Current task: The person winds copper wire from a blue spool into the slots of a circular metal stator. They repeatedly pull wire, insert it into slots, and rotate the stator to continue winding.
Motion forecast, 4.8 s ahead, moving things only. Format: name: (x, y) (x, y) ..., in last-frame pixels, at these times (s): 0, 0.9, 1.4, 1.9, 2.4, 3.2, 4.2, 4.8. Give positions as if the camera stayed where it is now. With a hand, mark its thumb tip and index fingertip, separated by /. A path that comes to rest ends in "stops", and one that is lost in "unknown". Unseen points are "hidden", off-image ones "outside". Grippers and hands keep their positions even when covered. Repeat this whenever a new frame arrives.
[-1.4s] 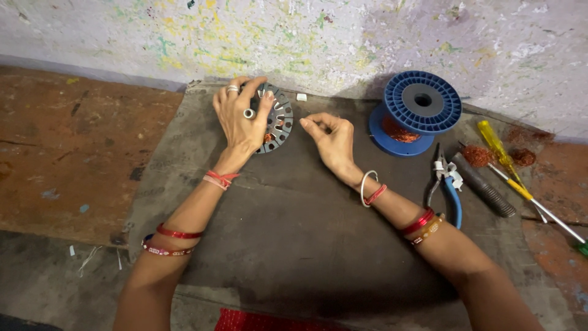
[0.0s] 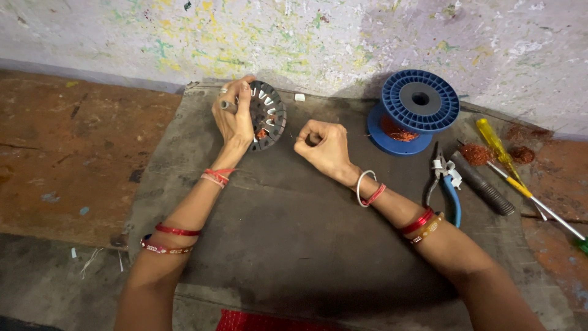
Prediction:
round slotted metal stator: (255, 117) (241, 111) stops
blue spool of copper wire: (413, 112) (413, 112) (413, 112) (413, 112) (413, 112) (399, 111) (403, 111) (397, 109)
left hand: (245, 83)/(251, 79) (242, 84)/(236, 75) (276, 100)/(257, 70) (330, 156)/(322, 139) (311, 124)/(299, 132) (405, 176)/(395, 144) (348, 170)/(351, 169) (356, 156)/(356, 157)
right hand: (300, 139)/(305, 139) (302, 132)/(307, 133) (283, 165)/(285, 160) (288, 174)/(281, 159) (290, 213)/(289, 193) (369, 99)/(397, 91) (386, 77)/(412, 76) (397, 130)/(405, 79)

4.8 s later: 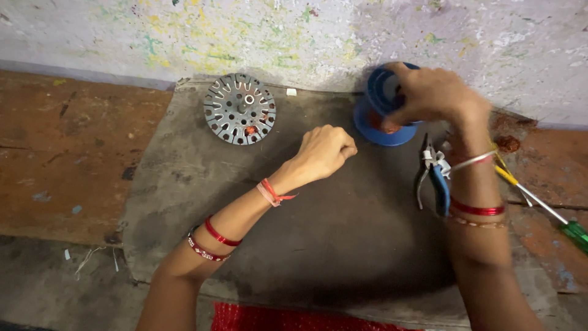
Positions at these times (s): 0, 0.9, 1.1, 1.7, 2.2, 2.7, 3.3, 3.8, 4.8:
blue spool of copper wire: (390, 104) (394, 106) (391, 106) (371, 103) (374, 111) (372, 101) (370, 108) (369, 107) (360, 102)
left hand: (352, 150)/(352, 151) (351, 153)/(352, 154) (352, 153)/(351, 154) (345, 143)/(349, 142) (337, 133)/(339, 133) (330, 122)/(333, 123) stops
right hand: (391, 125)/(398, 75) (379, 102)/(400, 63) (360, 96)/(392, 59) (359, 113)/(375, 82) (380, 130)/(363, 91) (386, 124)/(365, 84) (388, 131)/(366, 94) (377, 128)/(363, 86) (347, 118)/(353, 66)

